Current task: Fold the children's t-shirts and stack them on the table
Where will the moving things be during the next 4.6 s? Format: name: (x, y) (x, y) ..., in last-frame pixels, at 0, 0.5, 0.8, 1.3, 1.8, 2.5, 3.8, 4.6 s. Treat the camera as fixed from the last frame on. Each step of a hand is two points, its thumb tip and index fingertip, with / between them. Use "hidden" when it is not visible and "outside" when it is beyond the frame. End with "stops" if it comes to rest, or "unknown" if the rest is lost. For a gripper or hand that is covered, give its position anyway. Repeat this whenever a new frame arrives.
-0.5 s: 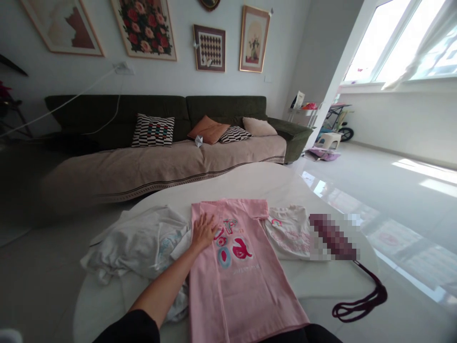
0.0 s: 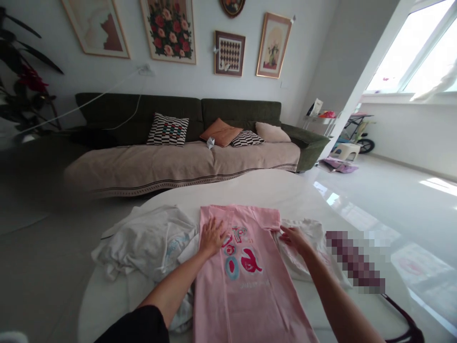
pink t-shirt with colorful print: (244, 272) (245, 270) (243, 264) (236, 269) (235, 281) (230, 281) (247, 284) (250, 282)
left hand: (227, 233)/(224, 222) (226, 234)/(224, 221) (233, 227)/(235, 212) (230, 202)/(240, 211) (231, 211)/(231, 212) (247, 227)/(244, 214) outside/(242, 339) (230, 248)/(229, 253)
right hand: (280, 225)/(281, 231) (274, 214)/(273, 217) (273, 215)/(271, 214) (242, 235)/(239, 219) outside/(289, 331) (265, 327)/(256, 298) (304, 342)/(295, 318) (269, 247)/(270, 250)

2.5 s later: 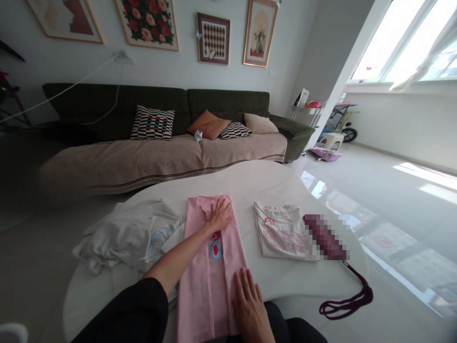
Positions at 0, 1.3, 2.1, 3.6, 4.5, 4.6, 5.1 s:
pink t-shirt with colorful print: (213, 265) (223, 263) (229, 263) (232, 263) (230, 239) (236, 222) (203, 251)
left hand: (230, 216)/(228, 204) (194, 341)/(217, 311) (210, 235)/(210, 240) (218, 341)/(217, 287) (225, 279)/(233, 277) (231, 281)/(241, 277) (179, 259)/(182, 258)
right hand: (242, 300)/(235, 277) (268, 307)/(263, 289) (247, 232)/(248, 234) (254, 306)/(248, 275) (212, 209)/(204, 204) (194, 226)/(187, 221) (242, 258)/(240, 252)

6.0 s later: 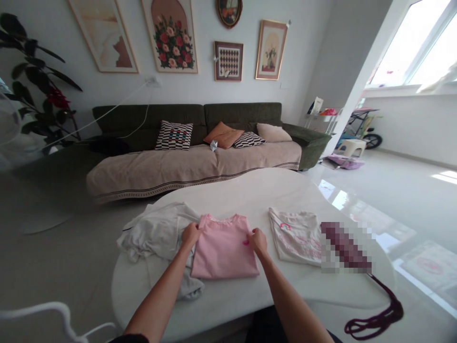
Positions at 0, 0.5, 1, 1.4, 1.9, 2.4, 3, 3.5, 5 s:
pink t-shirt with colorful print: (224, 248) (226, 250) (282, 229) (298, 237) (302, 239) stops
light gray t-shirt with blue print: (164, 234) (164, 234) (164, 234) (164, 234) (164, 234) (172, 240) (188, 235) (208, 250) (252, 214)
left hand: (201, 230)/(200, 230) (209, 228)/(208, 229) (258, 211)/(256, 209) (273, 235)/(270, 228) (245, 253)/(246, 240) (198, 275)/(203, 270) (169, 274)/(175, 263) (253, 290)/(238, 260) (198, 169)/(199, 169)
right hand: (249, 234)/(251, 234) (247, 236)/(248, 241) (310, 221)/(307, 219) (324, 236)/(323, 228) (282, 247)/(283, 234) (253, 258)/(248, 244) (234, 212)/(233, 214) (248, 234)/(246, 226) (305, 158)/(302, 158)

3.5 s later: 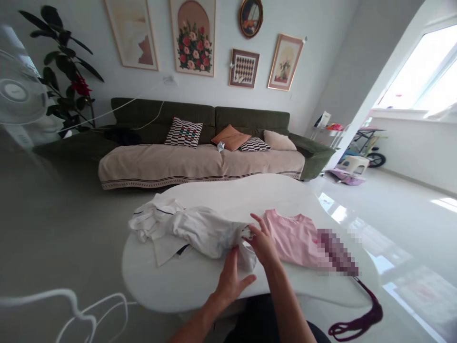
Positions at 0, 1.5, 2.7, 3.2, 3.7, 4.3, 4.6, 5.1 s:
light gray t-shirt with blue print: (214, 235) (258, 206) (255, 226) (236, 232) (235, 230) (246, 242) (245, 246) (253, 242)
left hand: (250, 276)/(238, 250) (214, 164)/(214, 164) (186, 155)/(185, 150) (215, 214)/(216, 207) (210, 244)/(206, 247) (208, 215)/(207, 215) (204, 207)/(203, 206) (225, 190)/(223, 191)
right hand: (251, 225)/(249, 219) (308, 164)/(305, 163) (332, 160)/(330, 165) (277, 212)/(276, 212) (269, 239)/(263, 236) (226, 274)/(222, 272) (217, 282)/(210, 277) (253, 262)/(251, 262)

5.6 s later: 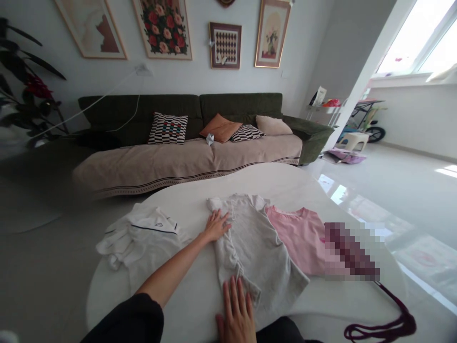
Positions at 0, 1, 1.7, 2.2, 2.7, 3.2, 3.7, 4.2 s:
light gray t-shirt with blue print: (253, 252) (232, 251) (223, 263) (223, 266) (224, 293) (226, 267) (223, 266) (233, 224)
left hand: (229, 223)/(228, 211) (216, 223)/(218, 213) (218, 224)/(218, 213) outside/(216, 296) outside (209, 233)/(208, 234) (204, 231)/(208, 227) (199, 210)/(204, 204)
right hand: (219, 311)/(223, 284) (252, 205)/(254, 205) (265, 287)/(260, 284) (263, 333)/(244, 294) unknown

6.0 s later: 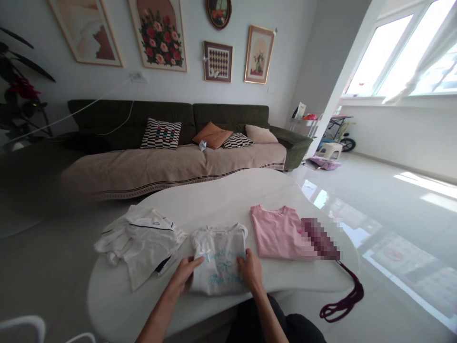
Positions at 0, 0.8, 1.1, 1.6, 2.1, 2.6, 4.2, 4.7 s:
light gray t-shirt with blue print: (218, 259) (277, 225) (277, 232) stops
white t-shirt with navy trim: (146, 243) (146, 243) (146, 243) (141, 242) (178, 260) (207, 260) (227, 235) (219, 233)
left hand: (202, 258)/(203, 256) (263, 242)/(258, 232) (230, 247)/(231, 239) (160, 254)/(162, 253) (231, 248)/(235, 258) (186, 211)/(190, 211) (205, 258)/(208, 245) (236, 276)/(228, 243)
right hand: (243, 257)/(243, 254) (287, 233)/(294, 223) (263, 249)/(268, 235) (263, 247)/(265, 238) unknown

